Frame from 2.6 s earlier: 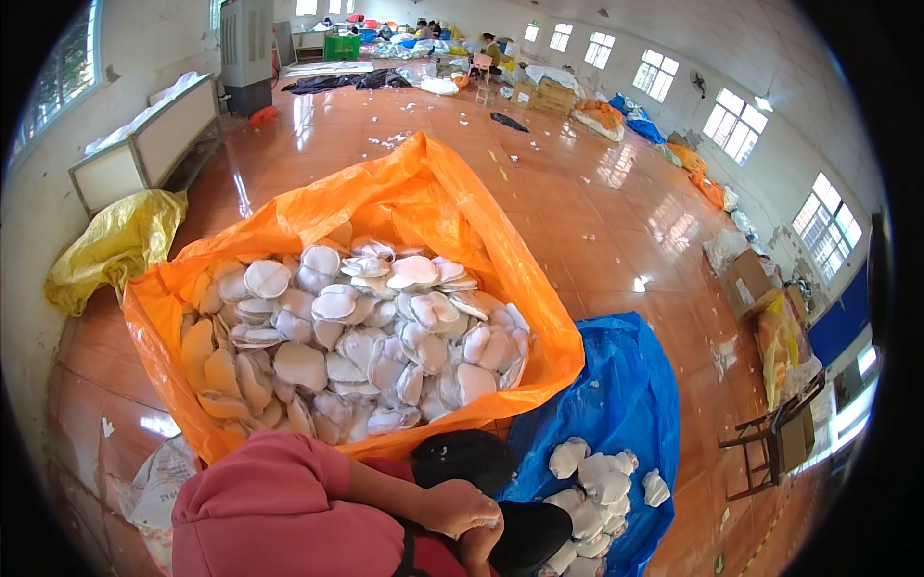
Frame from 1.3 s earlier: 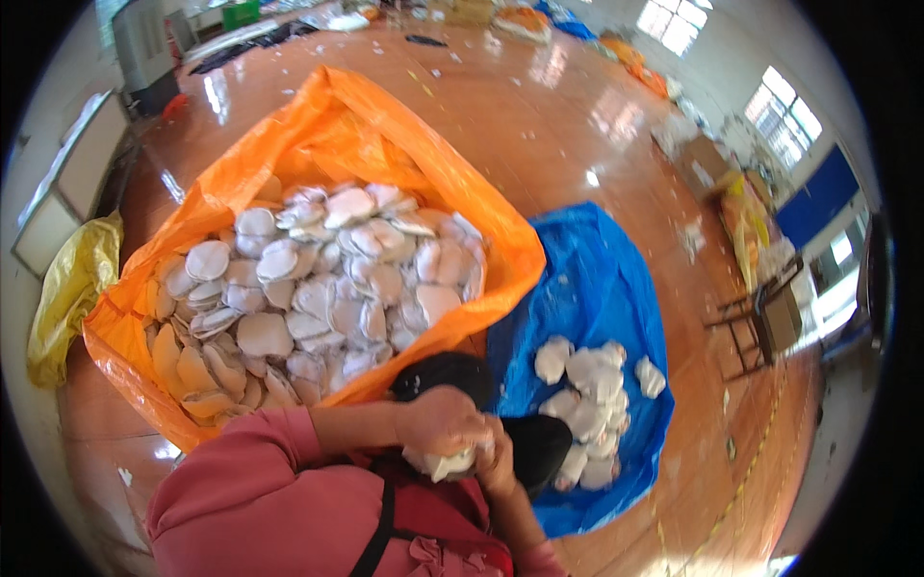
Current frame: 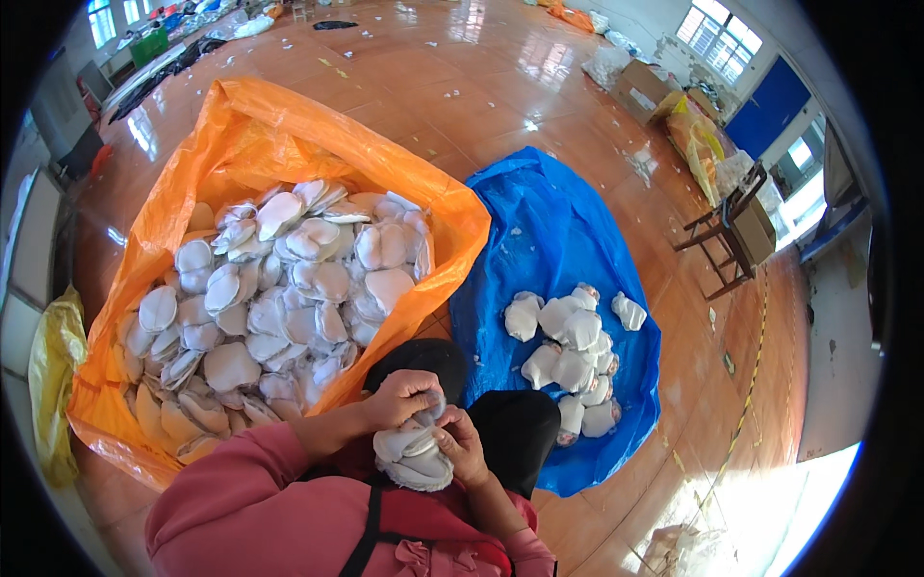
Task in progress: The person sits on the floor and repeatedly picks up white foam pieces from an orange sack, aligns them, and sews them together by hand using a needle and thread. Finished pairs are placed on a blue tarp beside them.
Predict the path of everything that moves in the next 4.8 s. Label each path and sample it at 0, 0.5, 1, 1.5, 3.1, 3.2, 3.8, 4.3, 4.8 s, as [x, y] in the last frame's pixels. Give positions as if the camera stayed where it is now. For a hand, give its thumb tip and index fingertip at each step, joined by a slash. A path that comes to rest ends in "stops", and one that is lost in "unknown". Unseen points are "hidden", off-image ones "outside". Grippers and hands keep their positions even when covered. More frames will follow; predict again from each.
white and grey plush doll skin: [414, 449] [416, 463] [412, 469] [419, 457] [427, 440] [426, 438] [418, 442] [417, 450] [418, 452]
left hand: [436, 399]/[433, 402] [438, 416]/[434, 416] [439, 418]/[433, 425] [437, 424]/[433, 412] [414, 447]/[416, 434] [414, 446]/[416, 433] [399, 429]/[391, 423] [409, 467]/[399, 466] [409, 440]/[418, 434]
right hand: [432, 433]/[437, 426] [430, 450]/[432, 430] [429, 463]/[437, 450] [431, 457]/[440, 444] [434, 444]/[442, 437] [434, 444]/[442, 435] [432, 448]/[441, 438] [434, 451]/[445, 445] [437, 446]/[438, 436]

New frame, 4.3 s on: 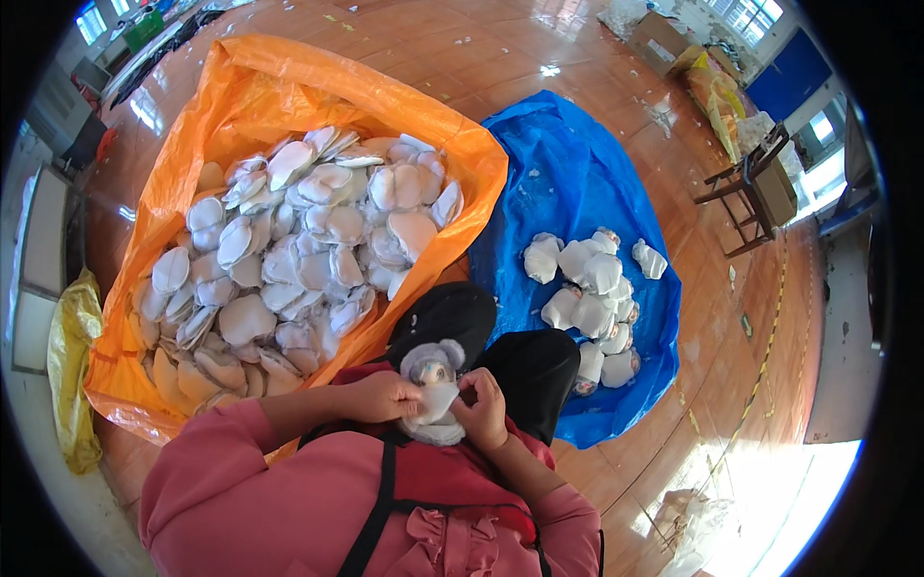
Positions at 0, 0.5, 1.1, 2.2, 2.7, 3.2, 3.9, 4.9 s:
white and grey plush doll skin: [433, 392] [434, 394] [430, 401] [443, 370] [431, 404] [428, 416] [432, 410] [431, 407]
left hand: [424, 410]/[415, 409] [423, 380]/[433, 373] [437, 372]/[444, 368] [420, 350]/[420, 342] [404, 382]/[406, 371] [388, 410]/[403, 397] [401, 398]/[434, 381] [431, 392]/[430, 377]
right hand: [451, 394]/[462, 387] [454, 389]/[455, 377] [453, 392]/[453, 383] [444, 374]/[456, 368] [438, 408]/[459, 407] [441, 430]/[466, 429] [441, 411]/[459, 414] [446, 413]/[459, 413]

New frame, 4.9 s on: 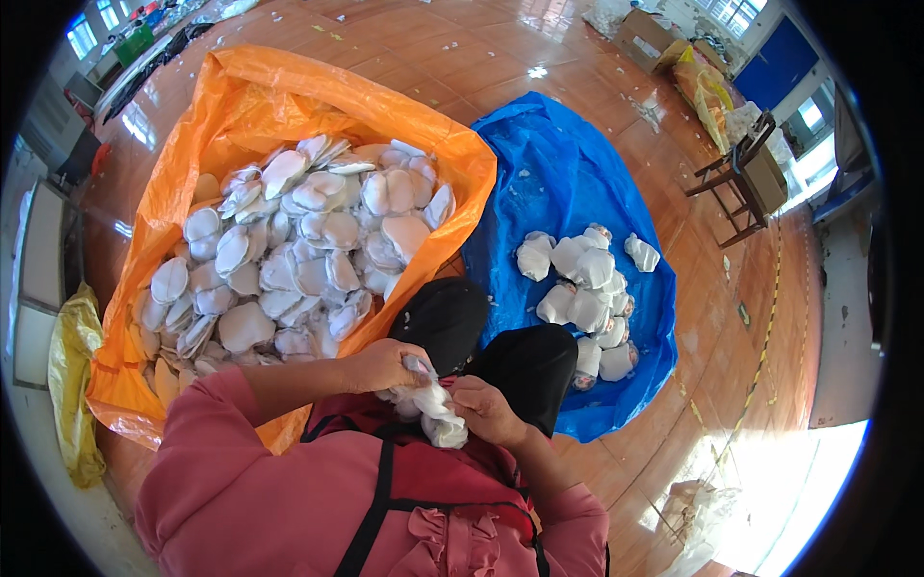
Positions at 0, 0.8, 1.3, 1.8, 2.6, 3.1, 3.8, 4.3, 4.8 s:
white and grey plush doll skin: [430, 402] [436, 389] [436, 381] [431, 376] [436, 363] [432, 357] [437, 362] stops
left hand: [430, 387]/[428, 373] [449, 369]/[442, 353] [446, 347]/[430, 347] [433, 342]/[429, 349] [442, 327]/[433, 319] [434, 308]/[423, 317] [453, 317]/[434, 326] [456, 318]/[429, 326] [461, 321]/[432, 328]
right hand: [445, 407]/[458, 407] [441, 390]/[456, 386] [449, 386]/[464, 390] [448, 395]/[458, 398] [448, 356]/[452, 345] [449, 351]/[446, 342] [461, 365]/[458, 345] [464, 363]/[459, 344] [464, 360]/[457, 351]

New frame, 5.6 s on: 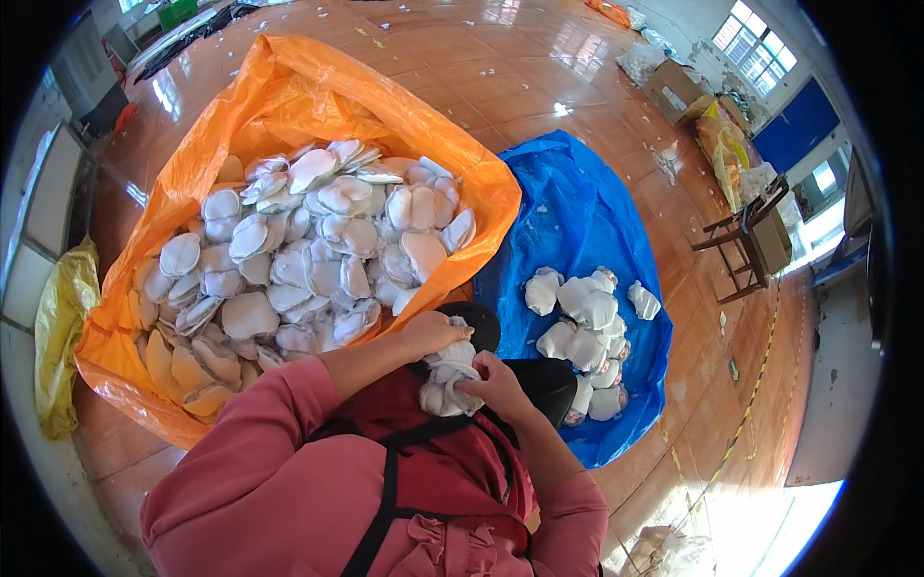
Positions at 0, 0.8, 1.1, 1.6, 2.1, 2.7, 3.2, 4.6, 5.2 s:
white and grey plush doll skin: [450, 375] [448, 370] [449, 370] [456, 401] [454, 405] [456, 399] [452, 396] stops
left hand: [470, 332]/[449, 341] [456, 320]/[455, 329] [457, 332]/[455, 323] [462, 392]/[478, 360] [478, 381]/[474, 360] [480, 374]/[474, 355] [475, 370]/[469, 352] [472, 344]/[450, 339] [477, 347]/[456, 342]
right hand: [458, 387]/[471, 374] [460, 377]/[474, 366] [464, 386]/[477, 373] [466, 401]/[463, 380] [481, 397]/[464, 366] [468, 396]/[471, 361] [457, 396]/[460, 358] [463, 387]/[471, 364] [472, 390]/[470, 380]

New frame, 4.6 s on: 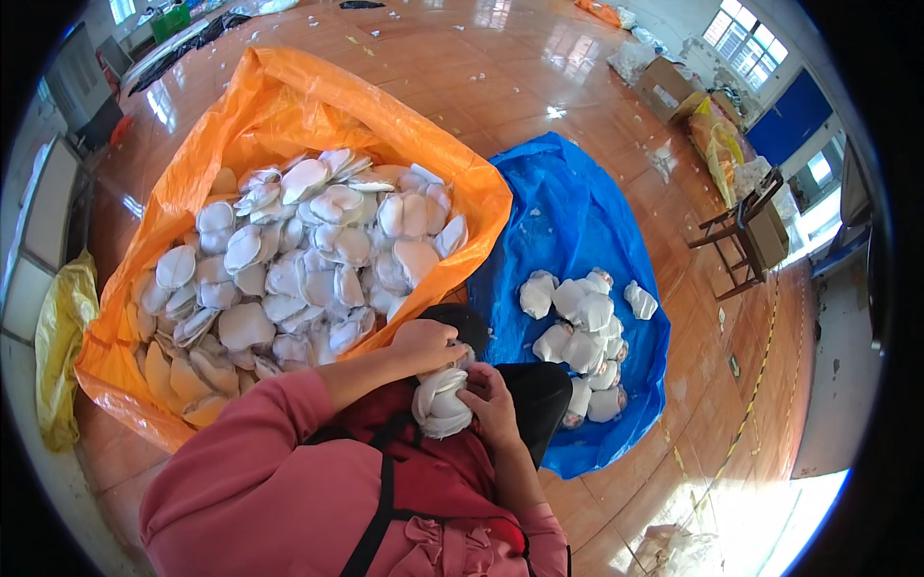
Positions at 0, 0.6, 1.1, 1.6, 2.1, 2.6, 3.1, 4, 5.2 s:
right hand: [458, 394]/[466, 371] [467, 397]/[464, 387] [471, 402]/[466, 398] [441, 402]/[438, 386] [447, 405]/[445, 402] [458, 412]/[458, 410] [460, 405]/[458, 400] [466, 404]/[454, 387] [469, 403]/[461, 398]

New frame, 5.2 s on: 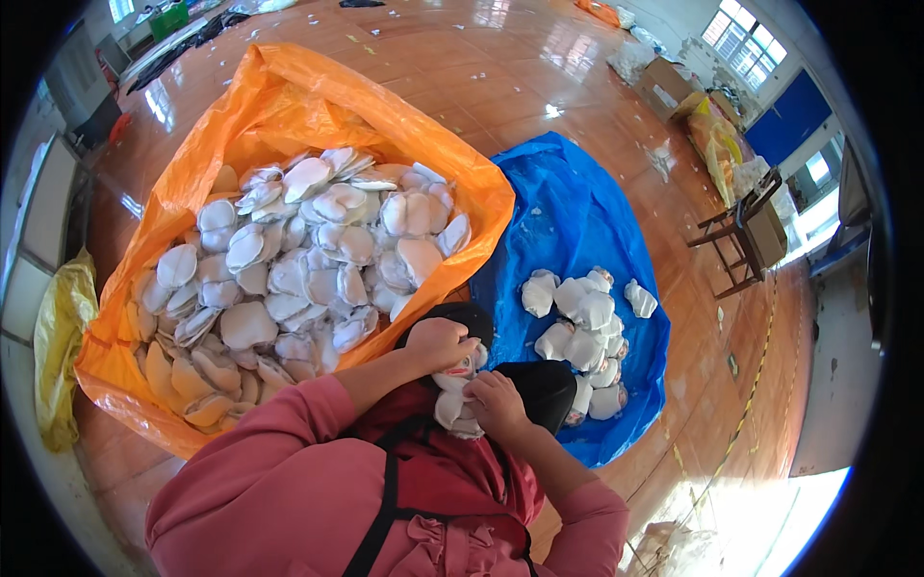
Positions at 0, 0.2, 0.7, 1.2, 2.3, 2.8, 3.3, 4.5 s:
left hand: [477, 343]/[455, 345] [478, 343]/[455, 346] [476, 342]/[455, 347] [471, 339]/[449, 345] [472, 339]/[451, 348] [440, 397]/[479, 388] [452, 385]/[468, 379] [425, 377]/[432, 364]

